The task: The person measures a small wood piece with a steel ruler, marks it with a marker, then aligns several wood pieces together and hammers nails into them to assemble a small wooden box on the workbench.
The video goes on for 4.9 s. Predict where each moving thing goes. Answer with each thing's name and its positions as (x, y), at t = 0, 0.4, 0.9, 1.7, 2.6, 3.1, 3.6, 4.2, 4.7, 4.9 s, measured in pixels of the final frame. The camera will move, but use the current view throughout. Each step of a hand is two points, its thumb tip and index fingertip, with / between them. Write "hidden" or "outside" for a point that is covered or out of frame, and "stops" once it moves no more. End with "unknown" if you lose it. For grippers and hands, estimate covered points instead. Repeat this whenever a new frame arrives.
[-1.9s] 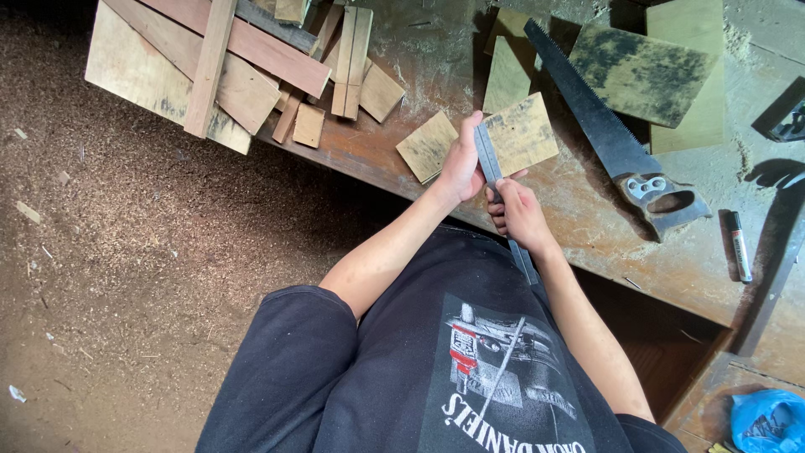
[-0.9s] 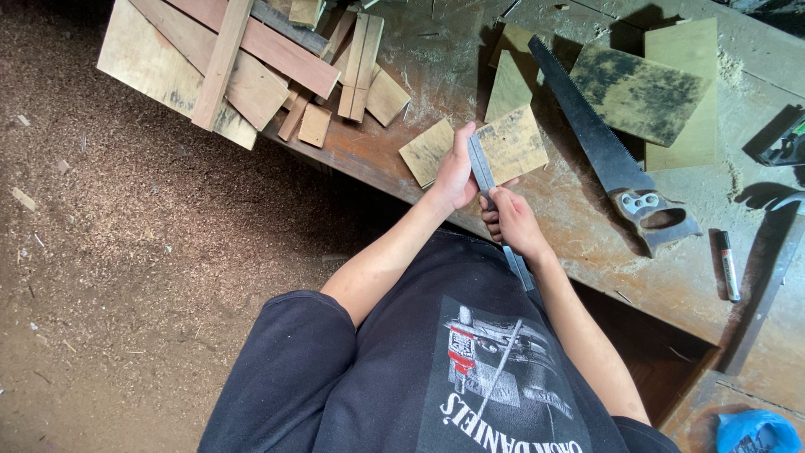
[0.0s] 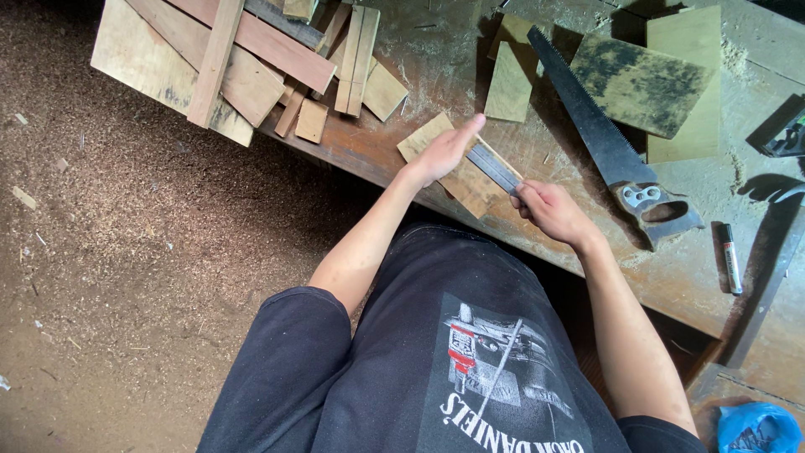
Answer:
small stained wood piece: (478, 176) (477, 177) (485, 179) (482, 184) (475, 185) (488, 150) (488, 144) (486, 142) (488, 145) (478, 155)
steel ruler: (518, 193) (519, 193) (530, 196) (527, 200) (520, 202) (534, 206) (519, 194) (519, 190) (522, 198) (539, 207)
left hand: (478, 118)/(479, 141) (483, 121)/(483, 145) (489, 122)/(491, 158) (493, 130)/(491, 144) (484, 131)/(488, 153) (459, 110)/(488, 127) (454, 108)/(479, 129) (451, 107)/(478, 124) (457, 106)/(471, 106) (469, 106)/(483, 117)
right hand: (522, 187)/(520, 207) (520, 187)/(516, 207) (531, 190)/(525, 210) (529, 193)/(523, 212) (520, 194)/(517, 214) (533, 182)/(526, 201) (523, 173)/(509, 190) (525, 169)/(510, 185) (525, 176)/(513, 193) (535, 185)/(526, 202)

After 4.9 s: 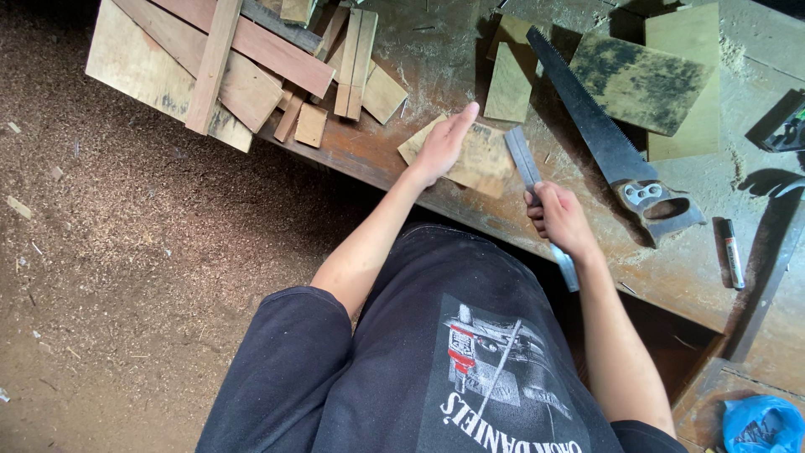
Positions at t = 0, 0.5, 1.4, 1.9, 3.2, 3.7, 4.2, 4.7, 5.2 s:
small stained wood piece: (481, 157) (489, 185) (489, 190) (487, 194) (498, 182) (497, 181) (500, 187) (488, 167) (488, 167)
steel ruler: (543, 209) (537, 201) (540, 205) (538, 209) (540, 201) (539, 197) (536, 194) (533, 192) (542, 206)
left hand: (471, 109)/(484, 119) (499, 131)/(498, 158) (492, 145)/(488, 162) (493, 150)/(482, 164) (523, 146)/(506, 120) (503, 153)/(507, 123) (499, 157)/(495, 155) (513, 215)/(534, 176) (506, 203)/(530, 174)
right hand: (539, 187)/(530, 204) (536, 192)/(532, 212) (542, 196)/(537, 217) (542, 200)/(536, 220) (541, 191)/(544, 183) (537, 189)/(553, 171) (536, 186)/(542, 175) (539, 187)/(548, 177) (607, 180)/(606, 178)

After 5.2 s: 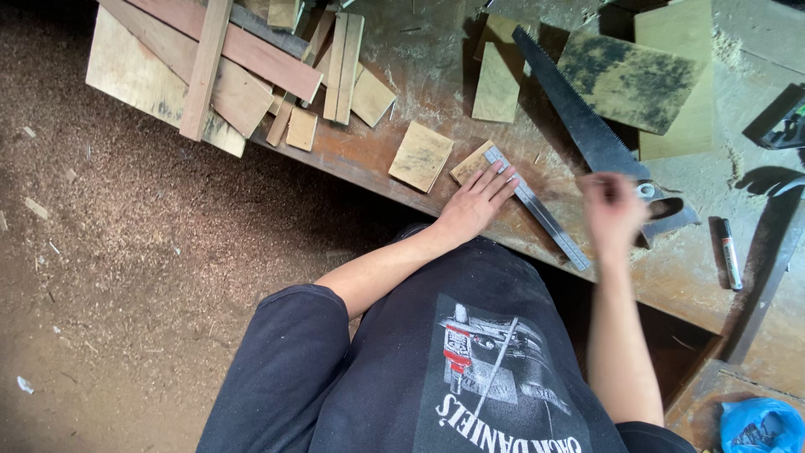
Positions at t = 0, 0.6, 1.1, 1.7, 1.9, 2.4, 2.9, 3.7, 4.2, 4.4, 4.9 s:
white marker with black cap: (731, 254) (724, 243) (735, 255) (726, 273) (744, 283) outside (799, 290) (570, 204) (505, 186) stops
left hand: (492, 206)/(515, 177) (492, 207)/(513, 179) (527, 202)/(536, 182) (526, 196)/(522, 192) (539, 204)/(530, 193) (552, 207)/(550, 192) (557, 206)/(556, 189) (535, 189)/(536, 161) (488, 182)/(503, 170) (491, 180)/(504, 168) (498, 183)/(506, 164)
right hand: (593, 182)/(593, 181) (723, 249)/(736, 240) (730, 262)/(749, 260) (719, 282)/(731, 281) (735, 292)/(751, 289) outside outside/(785, 279) (568, 206)/(561, 199) (502, 190)/(505, 183) (502, 185)/(505, 175) (510, 187)/(507, 171)

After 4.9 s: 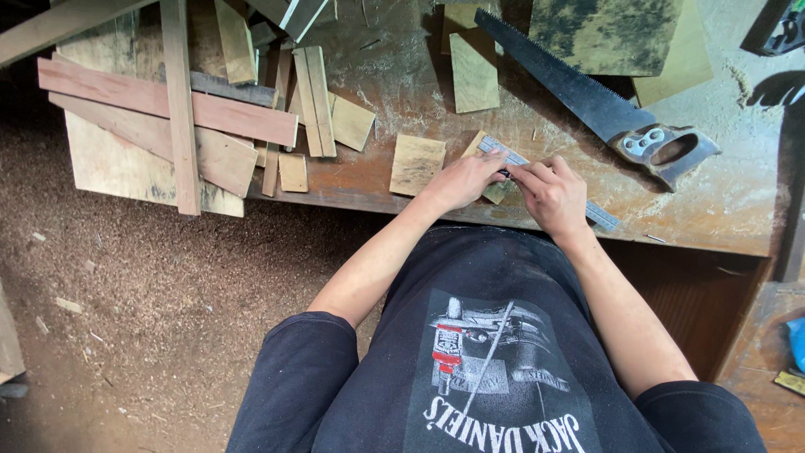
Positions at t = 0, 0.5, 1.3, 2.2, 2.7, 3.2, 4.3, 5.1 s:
white marker with black cap: (511, 175) (515, 178) (535, 169) (514, 142) (507, 143) (502, 145) (496, 150) (494, 151)
left hand: (503, 177)/(505, 154) (492, 179)/(501, 163) (497, 188)/(493, 173) (486, 191)/(489, 168) (485, 188)/(484, 171) (481, 185)/(488, 165) stops
right hand: (517, 181)/(510, 167) (505, 185)/(507, 173) (539, 145)/(516, 139) (488, 139)/(496, 135) (480, 140)/(487, 134) (475, 141)/(481, 137) (469, 148)/(474, 144) (468, 148)/(473, 143)

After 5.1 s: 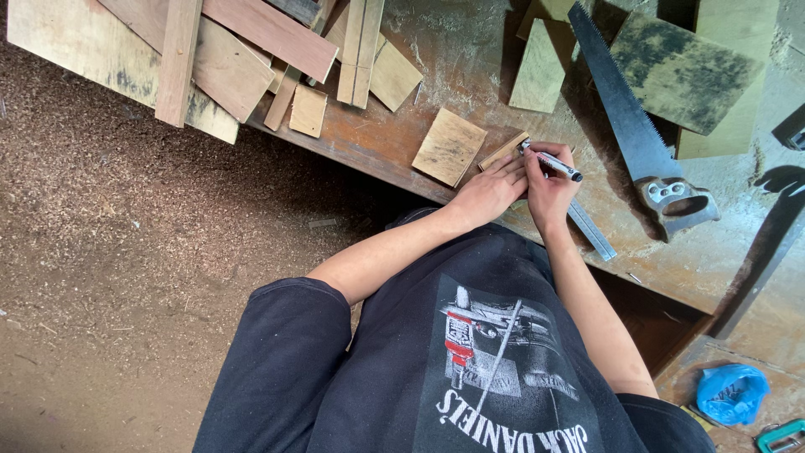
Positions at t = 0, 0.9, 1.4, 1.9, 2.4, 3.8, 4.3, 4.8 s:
white marker with black cap: (552, 162) (601, 182) (668, 240) (721, 312) (703, 278) (712, 237) stops
black combination square head: outside outside outside outside outside outside outside (716, 194)
left hand: (518, 188)/(530, 168) (573, 182)/(570, 166) (728, 262)/(740, 251) outside outside (740, 264)/(731, 240) outside (778, 216)/(772, 198)
right hand: (528, 151)/(534, 148) (603, 171)/(613, 171) (721, 251)/(720, 250) (797, 336)/(797, 333) (794, 331)/(797, 323) outside outside outside

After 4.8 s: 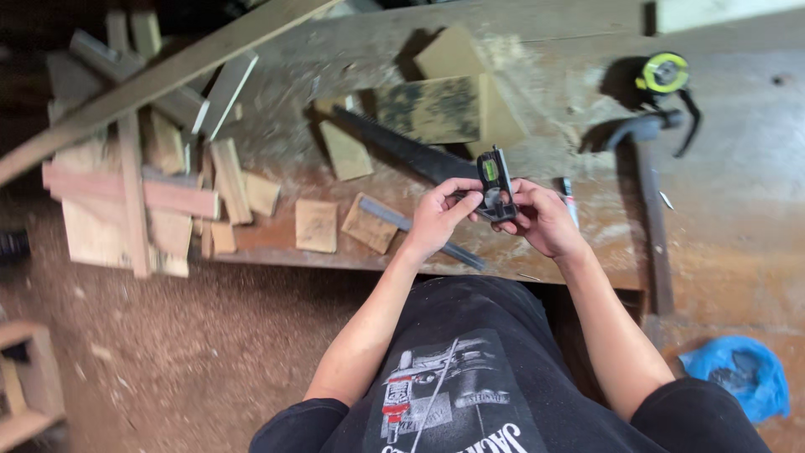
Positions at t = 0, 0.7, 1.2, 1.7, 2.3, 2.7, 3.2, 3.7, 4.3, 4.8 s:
black combination square head: (496, 186) (295, 247) (275, 223) (310, 211) (339, 225) (320, 226) (304, 233) (335, 216) (342, 220) (323, 212)
left hand: (478, 197)/(482, 182) (225, 266)/(232, 254) (208, 257)/(196, 251) (220, 252)/(223, 239) (280, 260)/(280, 240) (264, 260)/(264, 246) (251, 264)/(253, 240) (268, 231)/(278, 215) (268, 240)/(269, 238) (253, 236)/(254, 217)
right hand: (518, 193)/(504, 198) (264, 263)/(264, 258) (234, 250)/(231, 242) (277, 242)/(282, 243) (306, 257)/(316, 247) (288, 260)/(295, 240) (275, 258)/(280, 244) (305, 238)/(308, 224) (312, 250)/(309, 219) (288, 241)/(289, 223)

